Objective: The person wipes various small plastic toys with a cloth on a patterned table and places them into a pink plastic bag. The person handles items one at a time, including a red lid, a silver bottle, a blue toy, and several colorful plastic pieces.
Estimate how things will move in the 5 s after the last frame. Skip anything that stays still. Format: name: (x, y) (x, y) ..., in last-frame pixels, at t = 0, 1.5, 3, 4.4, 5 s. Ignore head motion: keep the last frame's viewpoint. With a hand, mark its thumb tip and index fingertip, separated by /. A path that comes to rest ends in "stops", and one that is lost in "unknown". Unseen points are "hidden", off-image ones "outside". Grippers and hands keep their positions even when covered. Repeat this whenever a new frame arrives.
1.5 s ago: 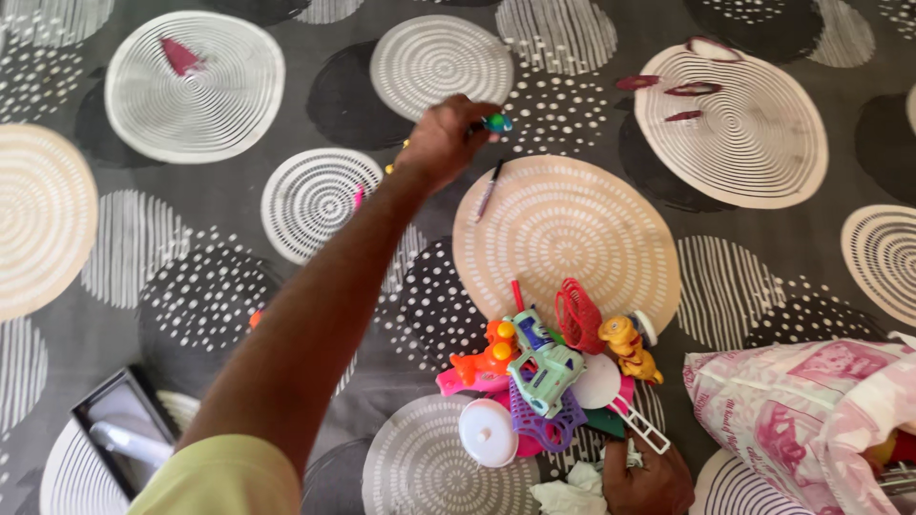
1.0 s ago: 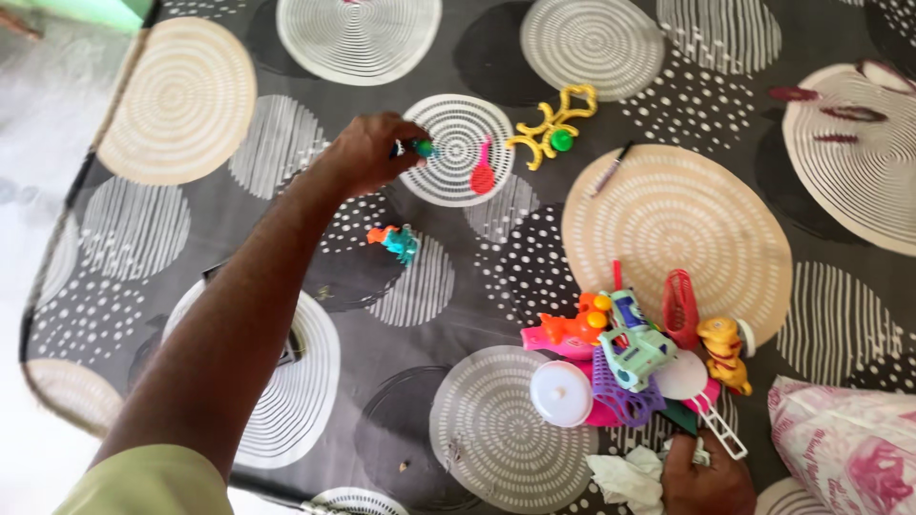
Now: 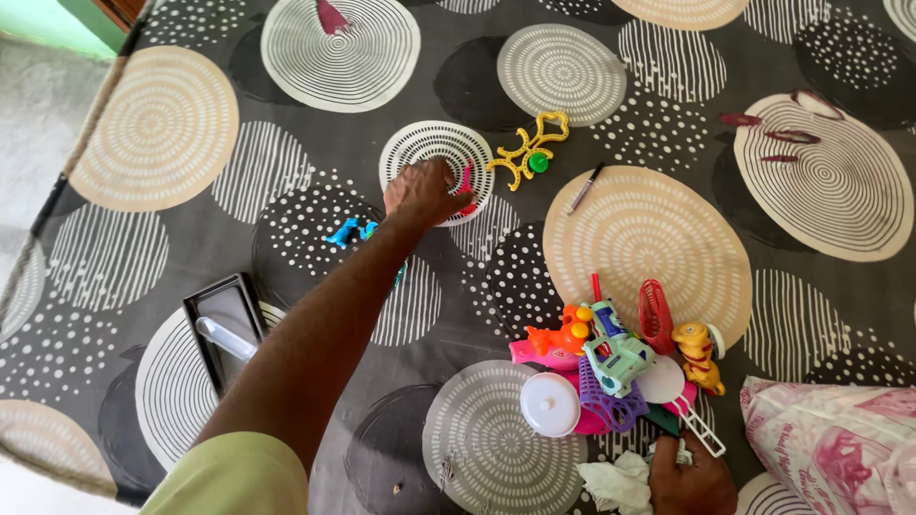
red toy racket head: (464, 202) outside outside outside outside
small pink plastic handle: (468, 175) outside outside outside outside
left hand: (472, 199)/(450, 188) outside outside outside outside
right hand: (665, 432)/(675, 424) outside outside outside outside

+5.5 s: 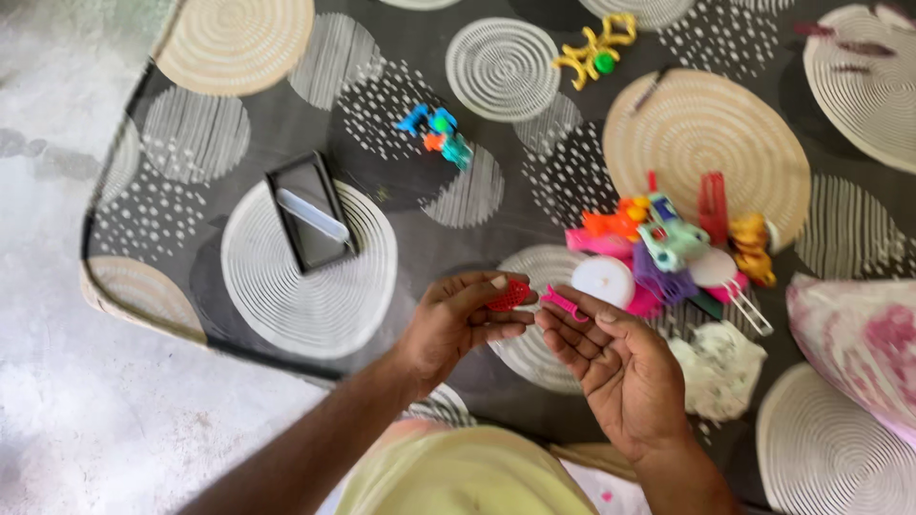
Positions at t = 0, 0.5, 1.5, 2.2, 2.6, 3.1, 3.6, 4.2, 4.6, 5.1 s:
red toy racket head: (508, 295) (444, 203) (435, 155) (430, 161) stops
small pink plastic handle: (564, 303) (484, 232) (450, 128) stops
round green plastic piece: (604, 63) (604, 63) (604, 63) (604, 63) (604, 63) (612, 64) (433, 147) stops
yellow ornate plastic piece: (594, 49) (594, 49) (594, 49) (594, 49) (594, 49) (594, 49) (594, 49) (587, 93) (591, 181) (536, 314)
white cloth: (719, 369) (719, 369) (719, 369) (719, 369) (719, 369) (719, 369) (719, 369) (719, 369) (719, 369) (698, 375)
left hand: (496, 283)/(521, 285) (418, 181)/(439, 181) (414, 144)/(411, 129) (490, 216)/(493, 212) (496, 209)/(495, 204) (501, 204)/(502, 198) (501, 206)/(500, 198) (494, 208)/(493, 200) (493, 207)/(492, 200) (519, 306)/(527, 316)
right hand: (611, 318)/(564, 297) (488, 212)/(471, 213) (502, 268)/(505, 253) (528, 221)/(531, 212) (611, 91)/(607, 72) (619, 54)/(623, 51) (461, 87)/(453, 71) (601, 112)/(598, 69) (603, 203)/(617, 146) (663, 359)/(706, 330)

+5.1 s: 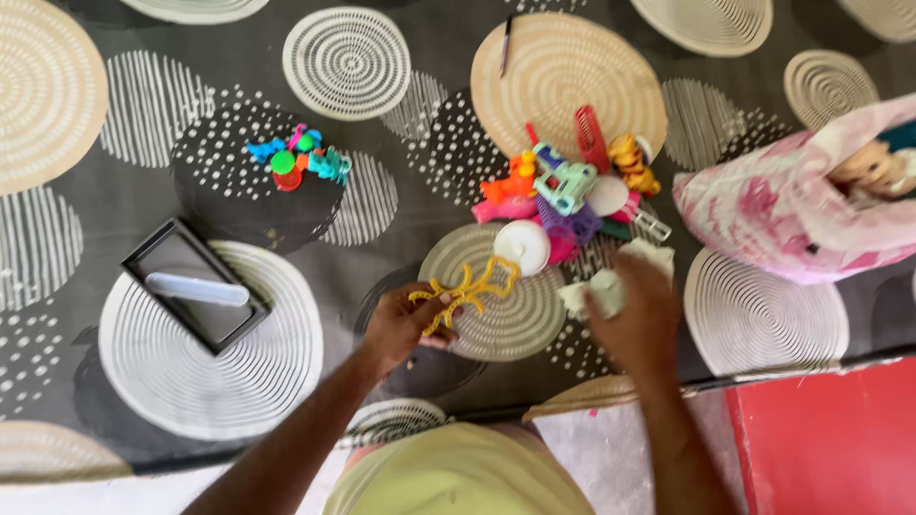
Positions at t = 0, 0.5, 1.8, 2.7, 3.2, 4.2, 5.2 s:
yellow ornate plastic piece: (464, 293) (455, 297) (461, 261) (582, 236) outside outside outside
white cloth: (613, 286) (500, 322) (439, 278) (524, 290) stops
pink and white plastic bag: (809, 200) (809, 200) (809, 200) (809, 200) (809, 200) (763, 211) (773, 203)
left hand: (446, 293)/(456, 297) (410, 277)/(434, 293) (394, 317)/(381, 246) (525, 268)/(522, 244) (887, 148)/(885, 108) outside (795, 85)/(785, 72)
right hand: (585, 289)/(610, 251) (500, 337)/(502, 304) (421, 311)/(404, 269) (627, 258)/(649, 196) outside outside outside

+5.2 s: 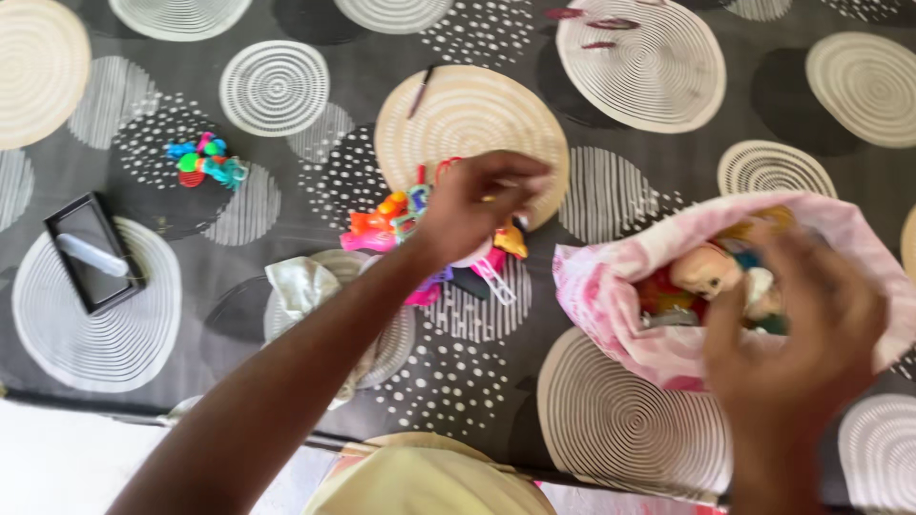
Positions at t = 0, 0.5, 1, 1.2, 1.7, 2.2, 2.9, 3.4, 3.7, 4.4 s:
white cloth: (305, 293) (305, 293) (305, 293) (305, 293) (275, 344) (312, 336) (325, 289) (336, 328) (372, 288) (334, 274)
white toy frying pan: (475, 255) (475, 255) (472, 254) (473, 267) (317, 259) (303, 288) (303, 288) (303, 287) (302, 289) (251, 261)
left hand: (537, 187)/(546, 172) (321, 290)/(324, 264) (281, 320)/(295, 300) (275, 313)/(295, 300) (237, 276)/(253, 276) (219, 295)/(233, 286) (224, 293)/(235, 295) (210, 290)/(219, 282) (210, 308)/(217, 298) (142, 275)/(138, 267)
right hand: (733, 286)/(750, 249) (419, 306)/(417, 283) (454, 300)/(455, 291) (432, 322)/(440, 316) (214, 362)/(226, 327) (263, 347)/(269, 304) (274, 304)/(251, 263) (293, 342)/(288, 308) (312, 293)/(323, 269) (274, 298)/(261, 252)

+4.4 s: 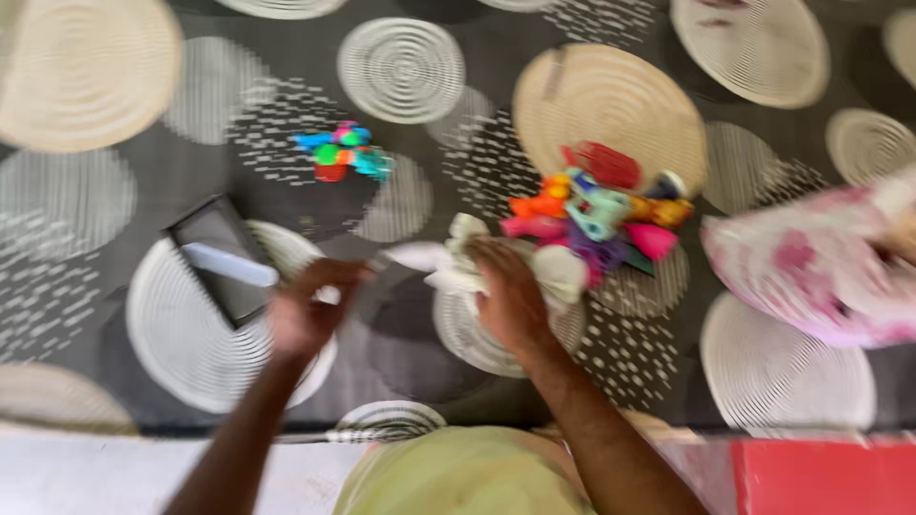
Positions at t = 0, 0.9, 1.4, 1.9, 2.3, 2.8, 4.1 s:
white cloth: (487, 262) (460, 277) (460, 277) (460, 277) (460, 277) (460, 277) (520, 335)
white toy frying pan: (418, 256) outside outside hidden hidden hidden hidden
pink and white plastic bag: (819, 265) (819, 265) (794, 257) (840, 255) (869, 250) outside (840, 258)
left hand: (358, 280)/(360, 272) (762, 278)/(754, 289) outside outside outside outside (539, 372)/(521, 345)
right hand: (476, 291)/(467, 244) outside outside outside outside outside (523, 375)/(552, 310)

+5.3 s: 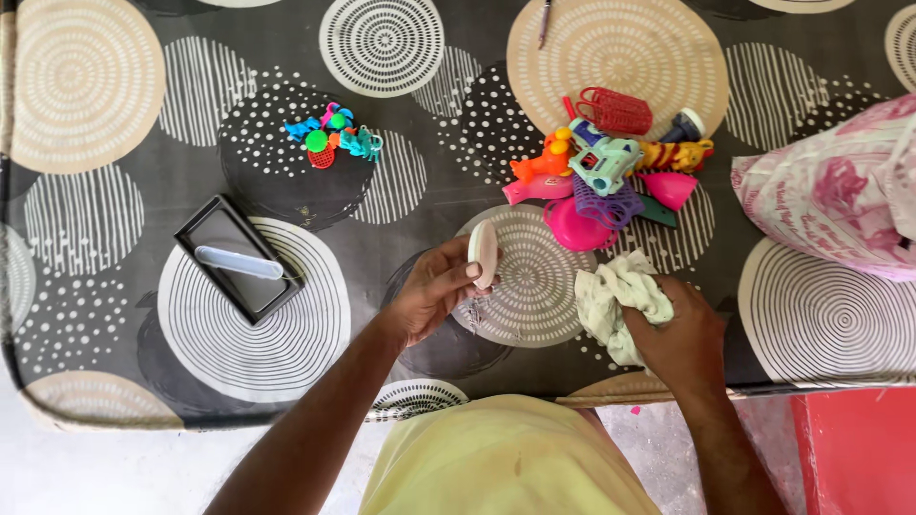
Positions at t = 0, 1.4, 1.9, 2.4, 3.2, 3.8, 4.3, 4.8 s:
white cloth: (618, 303) (565, 350) (538, 265) (509, 270) (494, 271) (525, 298) (597, 311) (606, 314)
white round toy lid: (482, 255) (540, 294) (491, 263) (474, 260) (480, 263) (485, 264) (443, 235) (441, 230)
left hand: (475, 267)/(492, 241) (531, 336)/(552, 263) (475, 300)/(484, 232) (466, 297)/(475, 236) (472, 295)/(473, 234) (475, 301)/(475, 236) (460, 273)/(456, 202) (578, 250)/(558, 189)
right hand: (625, 306)/(647, 280) (562, 318)/(542, 313) (539, 282)/(549, 254) (515, 317)/(515, 273) (486, 291)/(466, 267) (555, 333)/(518, 301) (592, 335)/(596, 298) (589, 337)/(606, 302)

